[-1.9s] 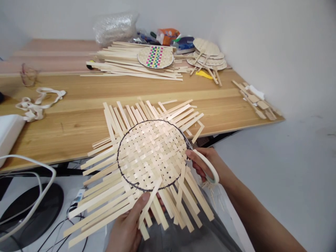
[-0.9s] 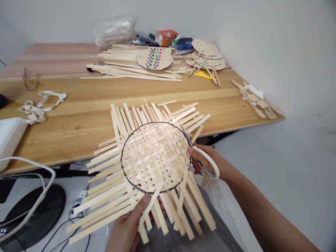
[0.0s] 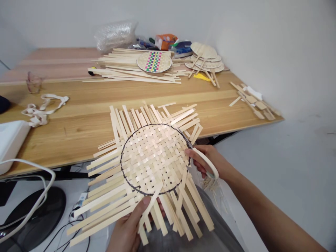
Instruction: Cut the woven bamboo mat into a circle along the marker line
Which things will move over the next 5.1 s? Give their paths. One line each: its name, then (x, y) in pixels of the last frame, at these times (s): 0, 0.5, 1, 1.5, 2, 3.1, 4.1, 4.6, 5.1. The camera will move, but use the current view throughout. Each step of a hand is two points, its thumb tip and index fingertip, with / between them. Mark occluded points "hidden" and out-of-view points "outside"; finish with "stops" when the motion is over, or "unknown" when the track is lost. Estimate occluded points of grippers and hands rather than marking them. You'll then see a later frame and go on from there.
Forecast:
woven bamboo mat with black marker circle: (153, 154) (151, 151) (148, 142) (146, 140) (146, 140) (146, 140) (144, 139) (140, 139) (139, 139)
white-handled scissors: (198, 154) (216, 162) (214, 161) (211, 163) (204, 176) (216, 165) (221, 164) (210, 170) (209, 168)
right hand: (182, 151)/(196, 160) (205, 160)/(202, 168) (206, 162)/(201, 166) (204, 164)/(199, 168) (196, 178)/(195, 177) (210, 164)/(210, 172) (215, 170)/(204, 163) (202, 180)/(194, 172) (202, 178)/(194, 171)

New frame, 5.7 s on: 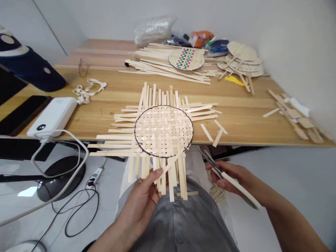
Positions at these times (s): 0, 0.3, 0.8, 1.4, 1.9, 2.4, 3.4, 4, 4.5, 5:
woven bamboo mat with black marker circle: (164, 131) (155, 132) (156, 135) (161, 147) (162, 148) (161, 148) (159, 149) (162, 152) stops
white-handled scissors: (225, 176) (227, 175) (218, 158) (206, 158) (203, 156) (203, 156) (204, 156) (204, 152) stops
left hand: (163, 169)/(164, 166) (150, 169)/(150, 168) (148, 170)/(150, 163) (153, 185)/(152, 179) (154, 185)/(152, 182) (155, 186)/(152, 179) (155, 187)/(152, 181) (153, 190)/(151, 181) (151, 191)/(151, 185) unknown
right hand: (214, 181)/(206, 172) (215, 180)/(207, 171) (207, 155)/(204, 162) (194, 154)/(198, 167) (191, 150)/(197, 168) (190, 150)/(199, 168) (189, 149)/(200, 165) (190, 146)/(203, 164) stops

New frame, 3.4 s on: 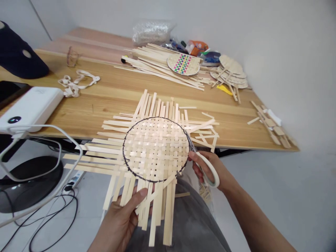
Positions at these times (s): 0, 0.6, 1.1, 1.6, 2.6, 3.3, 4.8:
right hand: (187, 150)/(196, 166) (188, 147)/(198, 165) (189, 148)/(198, 163) (189, 148)/(198, 163) (189, 148)/(202, 163) (186, 150)/(199, 159) (193, 148)/(200, 170)

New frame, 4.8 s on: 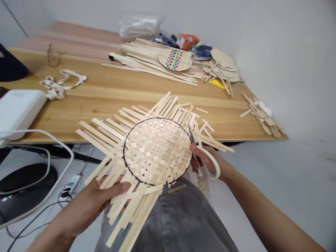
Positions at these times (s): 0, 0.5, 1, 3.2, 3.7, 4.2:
woven bamboo mat with black marker circle: (158, 151) (158, 154) (160, 155) (162, 152) (159, 154) (158, 164)
white-handled scissors: (202, 151) (203, 156) (204, 156) hidden (235, 166) (210, 168)
left hand: (132, 182)/(131, 171) (131, 185)/(132, 176) (134, 187)/(136, 172) (134, 180)/(133, 174) (131, 181)/(126, 172) (126, 193)/(123, 180)

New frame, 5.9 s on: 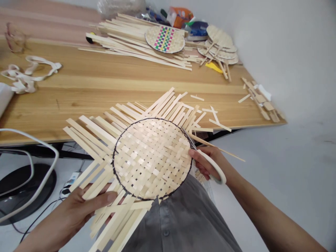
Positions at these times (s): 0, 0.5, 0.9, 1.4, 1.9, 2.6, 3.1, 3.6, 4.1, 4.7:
left hand: (117, 190)/(120, 176) (118, 192)/(118, 180) (115, 192)/(118, 180) (115, 192)/(117, 179) (114, 190)/(116, 182) (115, 192)/(118, 183) (115, 196)/(116, 184) (118, 192)/(121, 180) (117, 194)/(119, 191) (116, 195)/(118, 190)
right hand: (187, 150)/(200, 164) (188, 153)/(200, 167) (185, 150)/(195, 166) (185, 147)/(198, 159) (184, 151)/(200, 161) (187, 152)/(195, 159) (186, 152)/(199, 161) (185, 151)/(201, 162) (184, 154)/(199, 162) (188, 156)/(202, 162)

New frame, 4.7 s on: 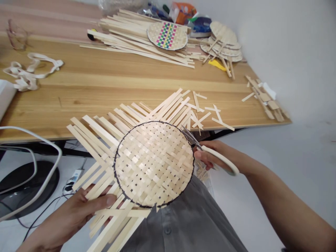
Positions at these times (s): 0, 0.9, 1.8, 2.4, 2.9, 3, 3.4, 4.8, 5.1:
woven bamboo mat with black marker circle: (154, 164) hidden (157, 169) (159, 173) (159, 174) (160, 174) hidden (158, 176) (159, 177)
right hand: (191, 155)/(205, 162) (186, 149)/(204, 156) (191, 155)/(205, 158) (189, 156)/(198, 156) (191, 159)/(199, 157) (192, 159)/(200, 157) (192, 157)/(204, 159) (192, 161)/(199, 161) (190, 160)/(199, 159)

